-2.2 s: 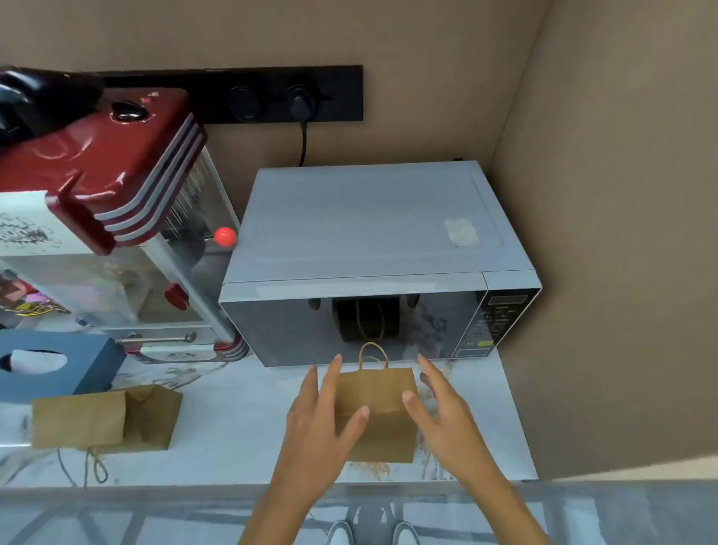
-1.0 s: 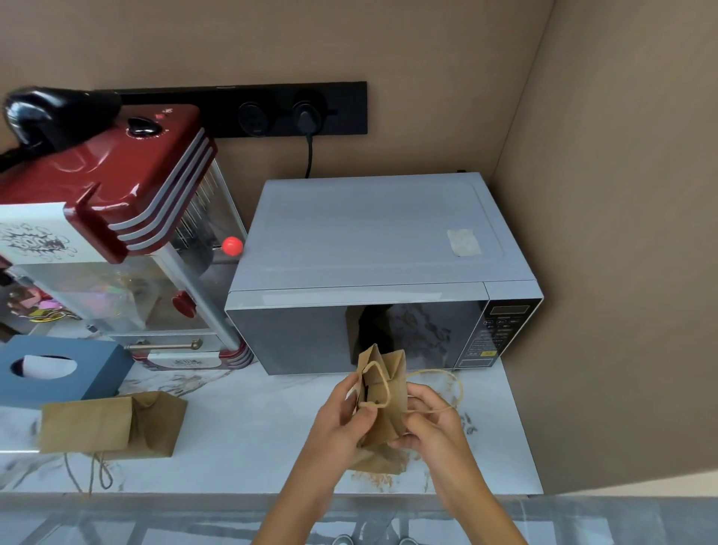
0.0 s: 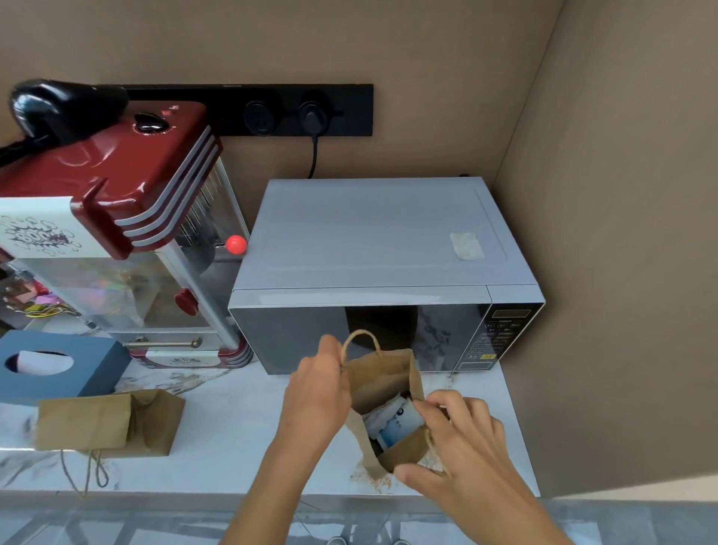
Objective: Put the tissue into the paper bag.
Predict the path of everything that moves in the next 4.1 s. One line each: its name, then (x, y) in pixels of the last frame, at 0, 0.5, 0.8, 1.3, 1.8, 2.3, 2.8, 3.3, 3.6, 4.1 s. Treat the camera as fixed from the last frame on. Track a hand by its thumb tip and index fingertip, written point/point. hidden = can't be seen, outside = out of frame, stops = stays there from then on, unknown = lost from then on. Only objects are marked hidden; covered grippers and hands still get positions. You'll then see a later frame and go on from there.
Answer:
brown paper bag with handles: (386, 412) (397, 429) (397, 434) (413, 439) (417, 436) (413, 435) (415, 427) (400, 413) stops
white tissue: (381, 414) (381, 414) (381, 414) (381, 414) (363, 434) (358, 429) (356, 428) (352, 425) (362, 398) (398, 383)
white and blue paper cup: (399, 425) (399, 425) (399, 425) (399, 425) (367, 454) (378, 425) hidden hidden hidden hidden
left hand: (337, 369)/(342, 362) (358, 416)/(364, 395) (331, 437)/(353, 385) (355, 442)/(367, 388) (363, 440)/(369, 391) (363, 436)/(374, 384) (367, 425)/(375, 376) (362, 405)/(375, 374) (391, 397)/(392, 383) (390, 412)/(391, 423)
right hand: (398, 463)/(406, 398) (431, 431)/(425, 417) (468, 450)/(427, 403) (430, 446)/(419, 442) (409, 432)/(411, 432) (399, 459)/(395, 453) (385, 444)/(380, 436) (391, 397)/(387, 397) (410, 373)/(401, 383) (402, 366)/(406, 384)

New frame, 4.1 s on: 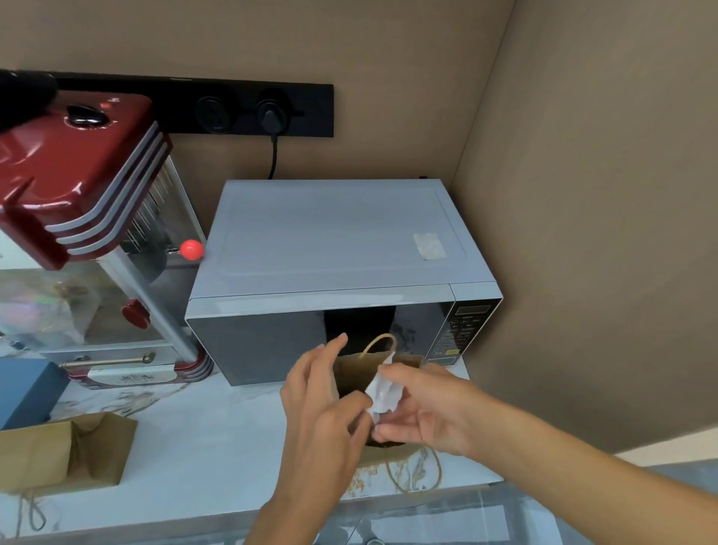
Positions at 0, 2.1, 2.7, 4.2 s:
left hand: (363, 415)/(365, 426) (340, 399)/(335, 360) (337, 399)/(331, 362) (335, 404)/(338, 364)
right hand: (373, 368)/(378, 385) (350, 404)/(349, 412) (358, 393)/(344, 406) (378, 410)/(377, 415)

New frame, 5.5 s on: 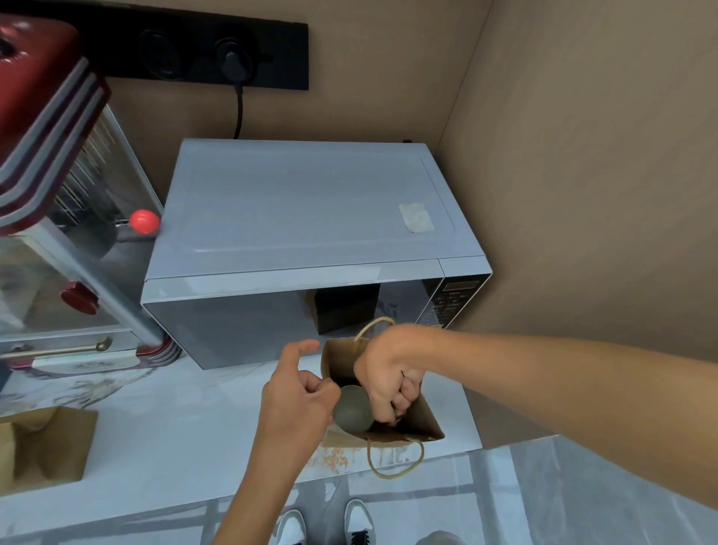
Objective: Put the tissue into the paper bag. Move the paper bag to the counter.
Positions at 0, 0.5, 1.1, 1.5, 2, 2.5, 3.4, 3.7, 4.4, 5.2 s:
brown paper bag with handles: (376, 396) (375, 391) (371, 391) (372, 390) (378, 394) (372, 407) (361, 420) (378, 438) outside outside
thin black straw: hidden hidden (350, 401) (353, 402) (368, 408) hidden hidden hidden hidden hidden
left hand: (327, 385)/(322, 345) (334, 384)/(331, 345) (325, 380)/(328, 344) (333, 373)/(329, 343) (306, 415)/(330, 381) (338, 389)/(351, 380) (338, 406)/(340, 401) (354, 422)/(353, 431) outside outside

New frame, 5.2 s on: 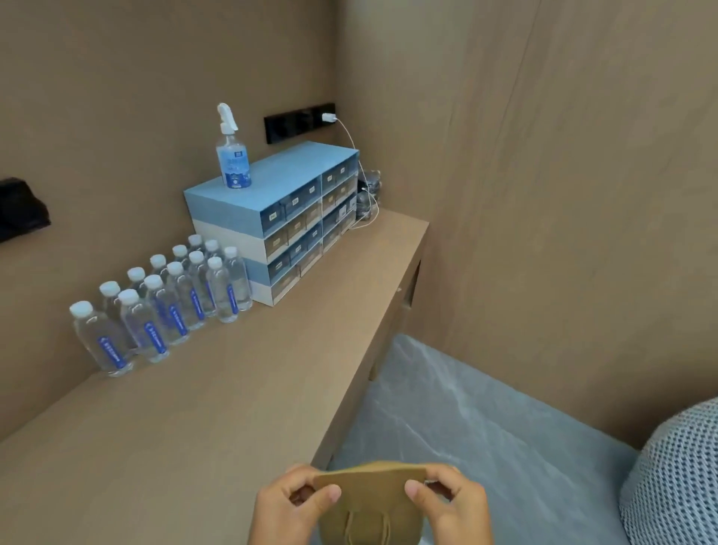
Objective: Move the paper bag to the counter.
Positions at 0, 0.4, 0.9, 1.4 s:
brown paper bag with handles: (370, 506) (282, 384) (262, 357) (264, 350)
left hand: (337, 496)/(334, 496) (258, 398)/(257, 397) (242, 376)/(243, 378) (246, 363)/(236, 356)
right hand: (404, 493)/(403, 488) (303, 366)/(296, 362) (270, 339)/(268, 337) (271, 337)/(257, 326)

